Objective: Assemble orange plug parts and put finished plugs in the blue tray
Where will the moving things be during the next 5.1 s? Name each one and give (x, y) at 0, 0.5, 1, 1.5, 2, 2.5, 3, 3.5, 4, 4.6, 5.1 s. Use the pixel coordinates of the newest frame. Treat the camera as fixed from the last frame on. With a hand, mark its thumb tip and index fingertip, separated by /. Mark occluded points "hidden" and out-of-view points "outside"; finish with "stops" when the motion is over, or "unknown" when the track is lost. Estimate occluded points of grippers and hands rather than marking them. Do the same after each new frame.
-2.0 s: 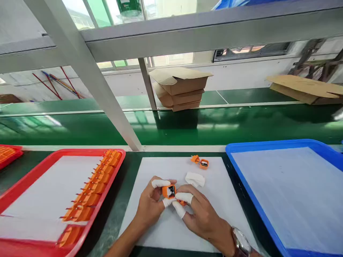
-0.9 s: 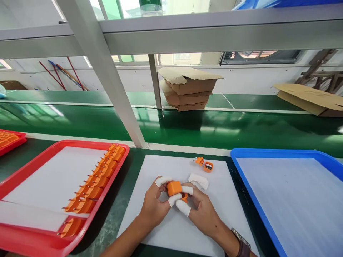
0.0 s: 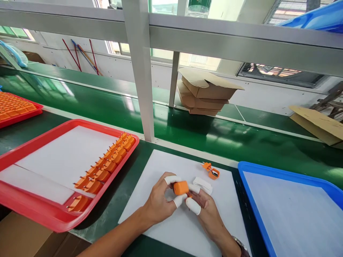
orange plug: (181, 188) (181, 186) (183, 190) (182, 193) (182, 192) (180, 193) (180, 195) (182, 192) stops
left hand: (181, 195)/(183, 181) (184, 195)/(184, 179) (182, 194)/(187, 181) (179, 194)/(187, 187) (180, 199)/(189, 185) (180, 200)/(188, 188) (181, 199)/(188, 189) (184, 201)/(188, 189) (184, 200)/(189, 189) (183, 197)/(188, 190) (184, 197)/(187, 187)
right hand: (187, 201)/(183, 186) (195, 194)/(191, 185) (191, 200)/(186, 191) (189, 202)/(184, 196) (192, 203)/(187, 200) (191, 201)/(185, 198) (194, 203)/(187, 203) (191, 198)/(187, 193) (192, 199)/(186, 197) (191, 197)/(185, 192) (191, 196)/(186, 186)

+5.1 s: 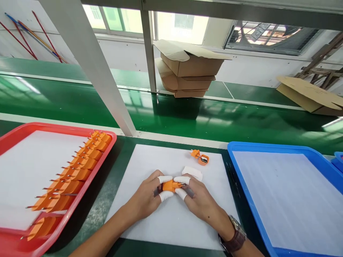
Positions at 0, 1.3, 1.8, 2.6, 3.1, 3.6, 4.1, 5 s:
small white wiping cloth: (192, 173) (172, 187) (172, 186) (186, 170) stops
left hand: (171, 193)/(175, 180) (165, 186)/(169, 176) (166, 187)/(168, 176) (167, 189)/(171, 176) (168, 193)/(175, 180) (170, 193)/(176, 179) (166, 192)/(174, 175) (166, 196)/(176, 188)
right hand: (180, 189)/(173, 180) (183, 194)/(170, 194) (185, 189)/(176, 194) (191, 185)/(182, 177) (183, 194)/(174, 192) (181, 194)/(172, 189) (184, 189)/(180, 181) (176, 197)/(168, 188)

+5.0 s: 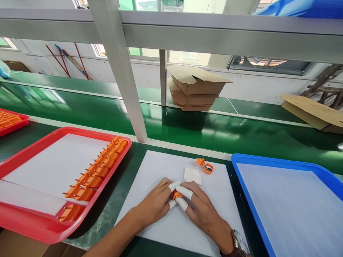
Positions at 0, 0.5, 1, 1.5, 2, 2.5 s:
left hand: (172, 199)/(182, 191) (176, 199)/(182, 188) (177, 197)/(179, 193) (177, 197)/(177, 196) (178, 198)/(178, 196) (179, 197)/(181, 194)

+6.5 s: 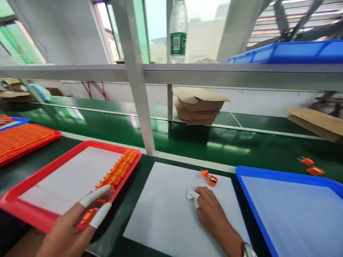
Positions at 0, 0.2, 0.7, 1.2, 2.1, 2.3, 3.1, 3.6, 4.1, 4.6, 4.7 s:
orange plug: (210, 178) (210, 178) (209, 177) (192, 178) (190, 189) (190, 190) (190, 191) (189, 190) (193, 191) stops
small white wiping cloth: (191, 194) (190, 196) (211, 188) stops
right hand: (203, 204)/(195, 204) (196, 201)/(193, 202) (216, 191)/(211, 178) (200, 196)/(201, 180) (198, 197)/(193, 189) (198, 197)/(194, 190) (196, 196)/(194, 190) (193, 196)/(191, 189) (206, 189)/(200, 182) (222, 187)/(216, 174) (229, 178)/(224, 165)

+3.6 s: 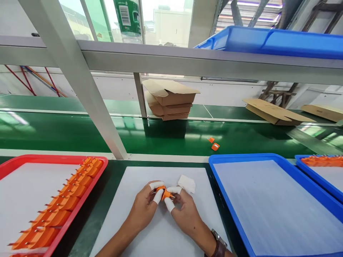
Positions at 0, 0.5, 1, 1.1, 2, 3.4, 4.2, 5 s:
orange plug: (164, 192) (168, 192) (167, 194) (167, 193) (168, 192) (166, 199) (164, 200) (163, 202)
orange plug: (214, 145) (214, 145) (214, 145) (214, 145) (208, 152) (219, 166) stops
left hand: (161, 193)/(165, 184) (165, 201)/(171, 187) (161, 202)/(167, 194) (161, 202)/(167, 192) (161, 202)/(167, 191) (162, 195)/(167, 193) (163, 207)/(168, 191) (164, 206)/(169, 195)
right hand: (168, 198)/(166, 191) (180, 187)/(175, 181) (195, 182)/(189, 170) (201, 170)/(197, 158) (210, 158)/(205, 146) (175, 202)/(166, 192) (172, 204)/(167, 201) (173, 206)/(168, 204)

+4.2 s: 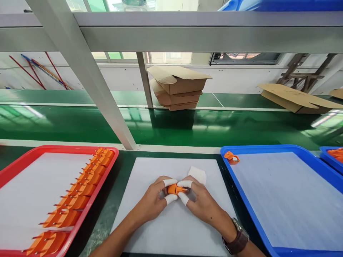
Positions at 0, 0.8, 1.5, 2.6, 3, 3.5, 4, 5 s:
orange plug: (175, 189) (174, 191) (171, 186) (174, 180) (173, 179) (178, 187) (174, 180) (170, 185)
small white wiping cloth: (197, 175) (197, 175) (194, 174) (178, 190) (182, 186) (186, 179) (180, 187) (178, 194)
left hand: (175, 196)/(179, 182) (176, 195)/(180, 185) (176, 192)/(174, 179) (177, 194)/(174, 178) (175, 186)/(173, 171) (178, 193)/(182, 179) (174, 189)/(175, 175) (173, 189)/(171, 181)
right hand: (184, 193)/(179, 191) (184, 195)/(179, 194) (197, 178)/(192, 173) (188, 195)/(176, 194) (189, 192)/(179, 190) (192, 185)/(184, 178) (187, 193)/(177, 188) (188, 195)/(175, 195)

